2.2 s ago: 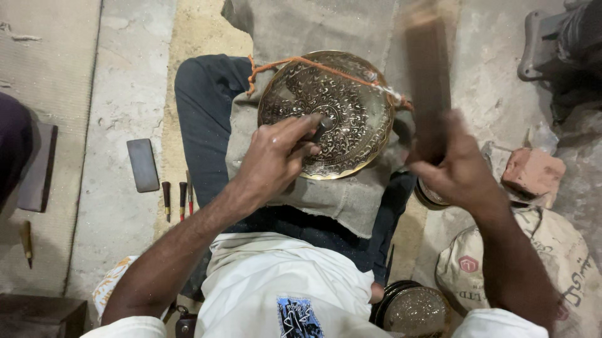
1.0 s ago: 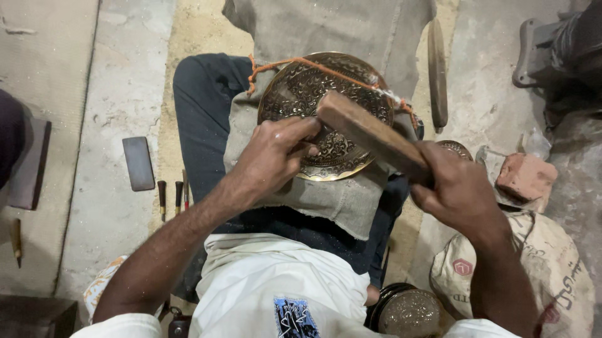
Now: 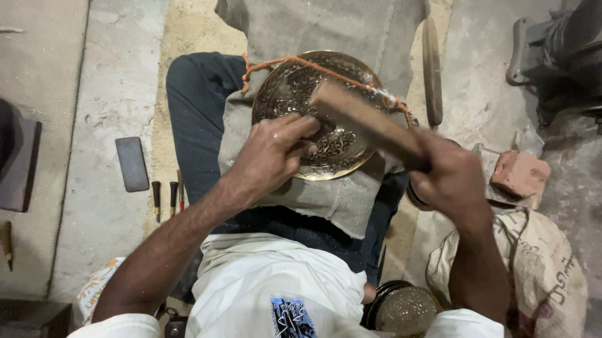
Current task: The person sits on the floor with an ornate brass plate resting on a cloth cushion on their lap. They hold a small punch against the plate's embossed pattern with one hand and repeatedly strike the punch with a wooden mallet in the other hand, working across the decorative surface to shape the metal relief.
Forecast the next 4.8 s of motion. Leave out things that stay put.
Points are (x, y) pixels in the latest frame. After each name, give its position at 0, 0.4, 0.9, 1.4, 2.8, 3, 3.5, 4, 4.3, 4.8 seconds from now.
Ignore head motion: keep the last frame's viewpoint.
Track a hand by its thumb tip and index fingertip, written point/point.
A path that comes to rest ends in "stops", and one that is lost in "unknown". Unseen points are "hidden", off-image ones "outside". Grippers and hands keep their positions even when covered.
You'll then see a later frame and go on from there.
wooden block mallet: (372, 125) (478, 101) (466, 111) (387, 139) (397, 123) (388, 144) (385, 123) (386, 123) (444, 122) (393, 140)
small metal punch: (321, 125) (324, 128) (325, 129) (313, 134) (317, 132) (308, 131) (326, 132) stops
left hand: (312, 144)/(321, 128) (311, 148)/(321, 125) (313, 150)/(322, 122) (308, 154)/(321, 130) (308, 153)/(318, 127) (305, 143)/(317, 125) (309, 150)/(321, 132) (305, 148)/(323, 132) stops
right hand: (411, 171)/(409, 134) (403, 163)/(416, 146) (407, 163)/(429, 142) (404, 184)/(414, 150) (431, 143)/(430, 124) (448, 172)/(444, 144) (392, 182)/(414, 145) (416, 175)/(417, 145) (401, 180)/(416, 163) (401, 198)/(404, 166)

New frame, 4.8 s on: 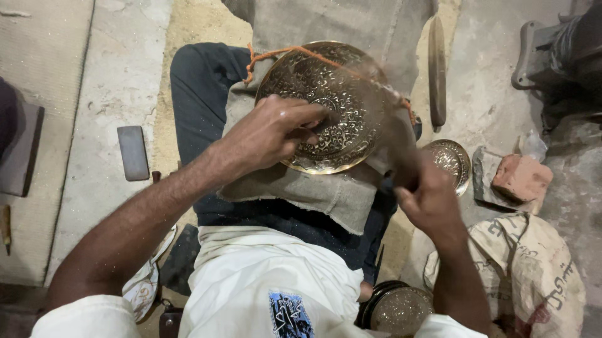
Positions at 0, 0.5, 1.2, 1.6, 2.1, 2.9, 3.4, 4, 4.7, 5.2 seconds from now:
wooden block mallet: (393, 130) (414, 110) (357, 133) (460, 121) (459, 127) (375, 161) (424, 172) (421, 160) (423, 121) (392, 124)
small metal punch: (329, 116) (334, 113) (331, 114) (335, 117) (335, 118) (332, 114) (329, 113) (328, 114) (323, 106) (323, 108)
left hand: (310, 133)/(323, 122) (314, 124)/(331, 114) (317, 130)/(330, 119) (314, 132)/(329, 118) (315, 130)/(331, 120) (306, 127)/(326, 116) (306, 129)/(326, 114) (299, 123)/(326, 114) (306, 122)/(320, 108) (304, 124)/(318, 109)
right hand: (399, 188)/(403, 156) (384, 193)/(401, 169) (368, 200)/(379, 166) (393, 193)/(391, 184) (388, 196)/(398, 180) (364, 223)/(369, 210) (371, 223)/(370, 213) (378, 218)/(384, 204) (395, 173)/(424, 157) (396, 179)/(412, 151)

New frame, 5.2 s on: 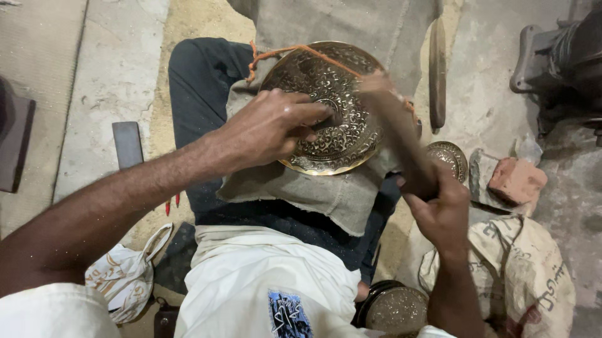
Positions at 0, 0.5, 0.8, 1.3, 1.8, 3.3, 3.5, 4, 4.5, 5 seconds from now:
wooden block mallet: (400, 133) (423, 148) (371, 161) (402, 156) (423, 156) (379, 138) (424, 124) (364, 145) (406, 123) (450, 88)
small metal punch: (332, 117) (330, 117) (327, 117) (332, 119) (332, 120) (315, 106) (316, 108) (311, 110) (315, 118) (320, 120)
left hand: (312, 133)/(327, 118) (309, 132)/(324, 119) (309, 134)/(325, 118) (308, 134)/(327, 119) (308, 135)/(326, 121) (301, 126)/(313, 110) (301, 129)/(313, 113) (296, 130)/(310, 116) (304, 136)/(314, 119) (306, 138)/(319, 119)
right hand: (403, 189)/(419, 162) (380, 203)/(398, 186) (374, 218)/(394, 200) (379, 209)/(402, 193) (373, 209)/(390, 194) (379, 192)/(397, 174) (377, 187)/(393, 167) (371, 195)/(389, 182) (397, 174)/(426, 150) (403, 146)/(422, 125)

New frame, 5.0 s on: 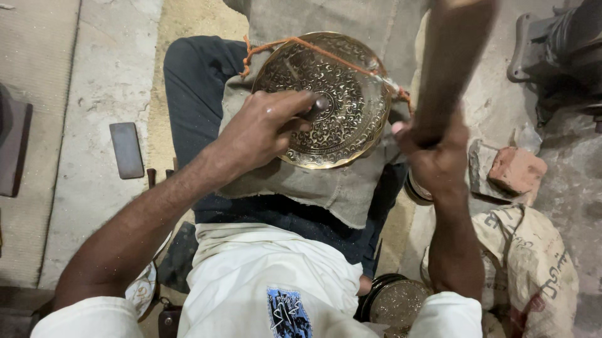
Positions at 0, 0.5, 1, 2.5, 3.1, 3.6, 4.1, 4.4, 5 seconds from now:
wooden block mallet: (450, 66) (403, 97) (409, 84) (358, 71) (443, 65) (357, 94) (354, 103) (378, 73) (368, 74)
small metal punch: (319, 104) (315, 94) (329, 97) (324, 97) (332, 98) (321, 104) (329, 95) (333, 88) (331, 87)
left hand: (306, 123)/(318, 103) (311, 110)/(319, 96) (318, 117)/(328, 97) (312, 113)/(323, 92) (309, 116)/(329, 99) (308, 114)/(326, 102) (298, 113)/(322, 102) (317, 105)/(339, 85) (319, 105)/(335, 86)
right hand: (404, 128)/(422, 106) (418, 148)/(436, 132) (423, 122)/(415, 105) (394, 124)/(415, 115) (400, 125)/(419, 109) (407, 138)/(416, 123) (411, 149)/(418, 125) (410, 127)/(433, 90) (417, 134)/(420, 99)

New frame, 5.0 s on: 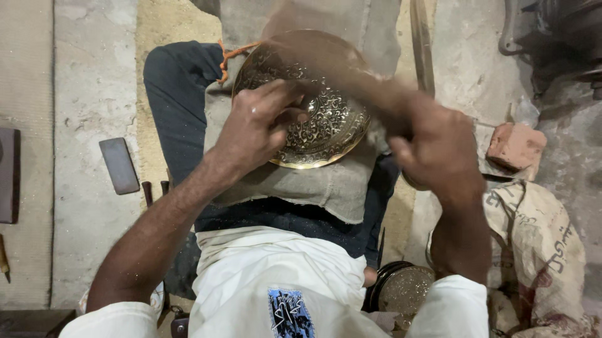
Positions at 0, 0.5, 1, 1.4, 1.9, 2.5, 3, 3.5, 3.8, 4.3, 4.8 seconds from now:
wooden block mallet: (343, 75) (339, 81) (356, 77) (403, 56) (333, 93) (367, 73) (354, 14) (375, 50) (399, 68) (381, 68) (355, 82)
small metal punch: (307, 93) (307, 97) (304, 88) (316, 89) hidden hidden hidden (230, 104) (252, 79) (295, 96) (295, 102)
left hand: (298, 111)/(311, 92) (295, 111)/(310, 94) (288, 107)/(308, 94) (296, 111)/(316, 88) (290, 109)/(307, 94) outside outside (231, 120)/(241, 97) (269, 107)/(268, 81) (283, 112)/(299, 94) (274, 118)/(296, 102)
right hand: (397, 130)/(396, 96) (403, 115)/(393, 84) (404, 136)/(404, 94) (385, 113)/(413, 81) (391, 148)/(390, 108) (337, 135)/(367, 115) (334, 97)/(363, 70) (350, 109)/(390, 83) (377, 128)/(418, 105) (368, 125)/(408, 105) (366, 137)/(396, 109)

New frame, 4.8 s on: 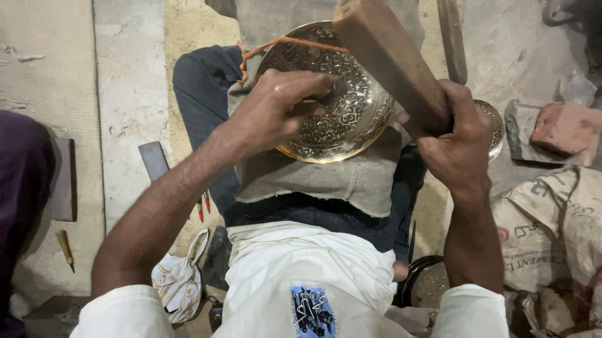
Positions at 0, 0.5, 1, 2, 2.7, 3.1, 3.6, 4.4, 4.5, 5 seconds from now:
wooden block mallet: (393, 64) (356, 78) (411, 67) (364, 81) (363, 80) (503, 58) (506, 68) (496, 68) (408, 84) (441, 92)
small metal punch: (337, 87) (326, 95) (341, 92) hidden hidden (345, 88) stops
left hand: (317, 105)/(338, 87) (315, 112)/(335, 89) (317, 111)/(335, 90) (321, 109)/(338, 87) (313, 108)/(340, 89) (319, 110)/(341, 86) (324, 112)/(345, 88) (320, 113)/(342, 89) (316, 111)/(343, 88) (321, 118)/(340, 96)
right hand: (405, 116)/(435, 86) (417, 107)/(412, 85) (406, 117)/(432, 87) (424, 125)/(414, 87) (417, 133)/(412, 96) (413, 119)/(449, 88) (422, 121)/(458, 92) (417, 125)/(451, 93) (409, 143)/(412, 101) (407, 146)/(434, 107)

